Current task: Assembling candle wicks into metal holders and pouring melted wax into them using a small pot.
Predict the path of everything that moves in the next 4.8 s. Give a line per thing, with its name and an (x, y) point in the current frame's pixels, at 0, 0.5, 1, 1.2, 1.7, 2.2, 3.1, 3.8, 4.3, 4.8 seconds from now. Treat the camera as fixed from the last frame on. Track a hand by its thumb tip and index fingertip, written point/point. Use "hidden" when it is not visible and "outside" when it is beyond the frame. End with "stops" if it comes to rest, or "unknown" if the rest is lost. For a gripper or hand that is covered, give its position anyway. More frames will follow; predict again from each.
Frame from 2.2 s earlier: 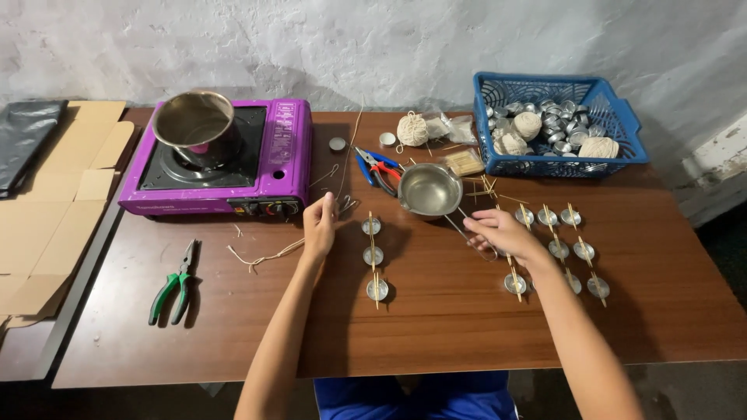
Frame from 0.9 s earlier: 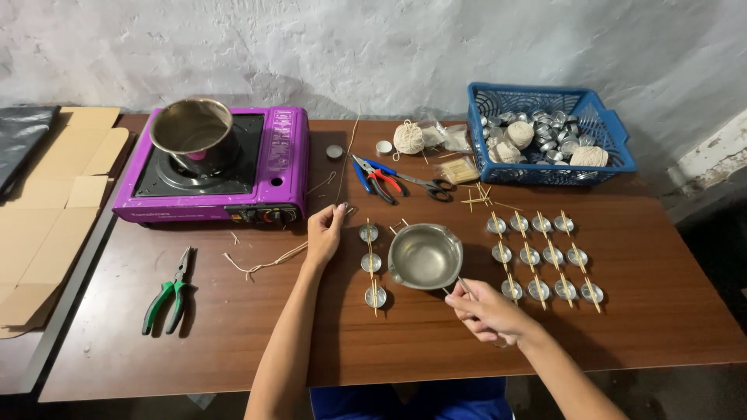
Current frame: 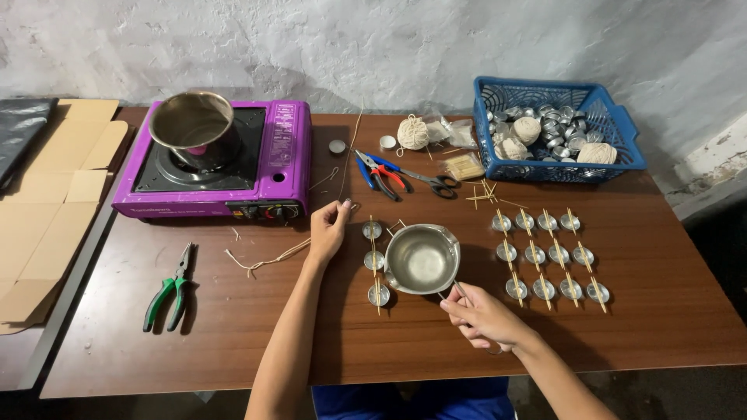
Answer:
small steel pouring pot with wire handle: (423, 259) (421, 259) (422, 260) (422, 260) (420, 261) (420, 261) (429, 210) (424, 189) stops
right hand: (441, 302)/(454, 310) (439, 302)/(452, 310) (441, 303)/(453, 311) (441, 304)/(453, 311) (440, 305)/(453, 312) (440, 305)/(453, 312) (456, 249)/(467, 248) (455, 206)/(463, 200) (473, 203)/(475, 182) (527, 238)/(508, 219)

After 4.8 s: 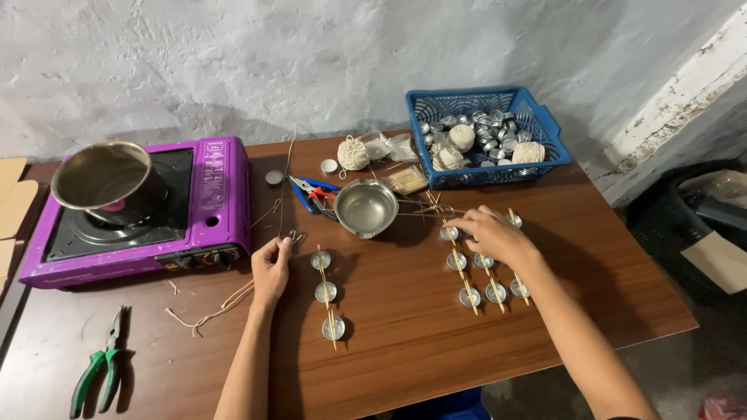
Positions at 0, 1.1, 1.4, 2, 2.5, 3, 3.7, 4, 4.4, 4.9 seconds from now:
metal tealight cup with wick and sticks: (448, 233) (452, 234) (437, 252) (355, 264) (348, 255) stops
right hand: (470, 243)/(451, 228) (460, 247)/(447, 233) (445, 268)/(433, 254) (366, 271)/(352, 269) (358, 262)/(344, 261) (361, 257)/(333, 254) (425, 210)/(433, 188) (406, 230)/(413, 225) (393, 233)/(398, 237) (402, 242)/(412, 245)

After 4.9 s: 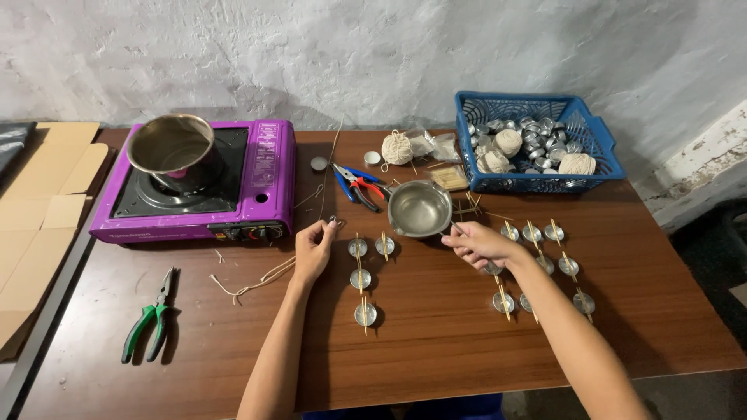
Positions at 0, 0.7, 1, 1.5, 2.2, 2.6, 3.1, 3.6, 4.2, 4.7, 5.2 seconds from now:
right hand: (444, 239)/(453, 244) (443, 242)/(454, 246) (443, 243)/(453, 246) (443, 241)/(453, 245) (445, 241)/(454, 245) (443, 240)/(453, 244) (444, 236)/(456, 240) (448, 223)/(451, 212) (493, 235)/(477, 218) (510, 280)/(489, 260) (500, 281)/(485, 263)

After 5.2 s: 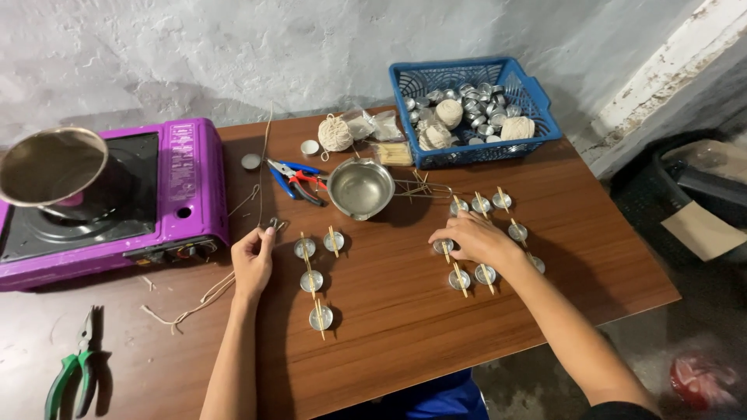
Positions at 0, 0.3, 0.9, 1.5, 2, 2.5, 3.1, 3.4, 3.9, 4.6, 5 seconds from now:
small steel pouring pot with wire handle: (361, 189) (361, 189) (361, 189) (361, 189) (361, 189) (359, 189) (364, 202) (370, 224) stops
metal tealight cup with wick and sticks: (444, 245) (413, 258) (344, 278) stops
right hand: (453, 257)/(437, 241) (424, 268)/(408, 254) (358, 285)/(343, 277) (357, 284)/(330, 273) (392, 220)/(379, 206) (395, 209)/(403, 205) (395, 224)/(408, 226) (401, 249)/(415, 252) stops

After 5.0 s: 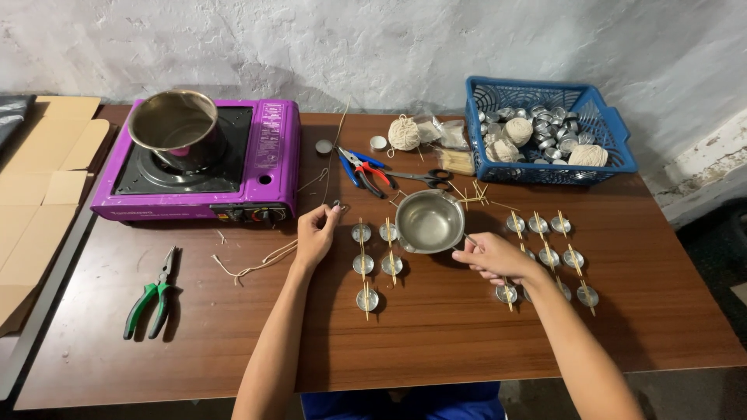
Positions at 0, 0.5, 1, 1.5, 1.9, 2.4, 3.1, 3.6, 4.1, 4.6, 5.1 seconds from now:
small steel pouring pot with wire handle: (430, 222) (433, 194) (423, 183) stops
metal tealight cup with wick and sticks: (507, 293) (507, 293) (507, 293) (507, 293) (507, 293) (508, 295) (458, 295) (401, 310) (398, 306) stops
right hand: (455, 255)/(468, 261) (462, 227)/(477, 228) (455, 208)/(470, 204) (456, 201)/(460, 191) (504, 247)/(483, 228) (523, 313)/(500, 292) (468, 308)/(452, 293) (413, 315)/(399, 309) (410, 316)/(396, 306) (411, 315)/(391, 301) (435, 293)/(417, 277)

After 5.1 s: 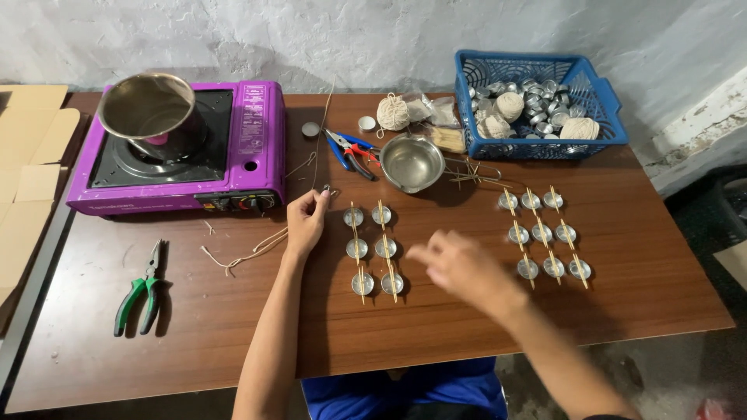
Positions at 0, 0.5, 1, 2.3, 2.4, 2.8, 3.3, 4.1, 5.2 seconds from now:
small steel pouring pot with wire handle: (411, 162) (414, 163) (414, 162) (434, 240) (433, 240) (431, 239) (430, 239) (432, 238) (413, 173)
right hand: (430, 271)/(412, 256) (467, 182)/(473, 161) (444, 189)/(448, 195) (468, 279)/(479, 285) (466, 279)/(476, 285) (464, 278)/(473, 284) (463, 278)/(472, 285) (463, 275)/(473, 283) (447, 204)/(460, 201)

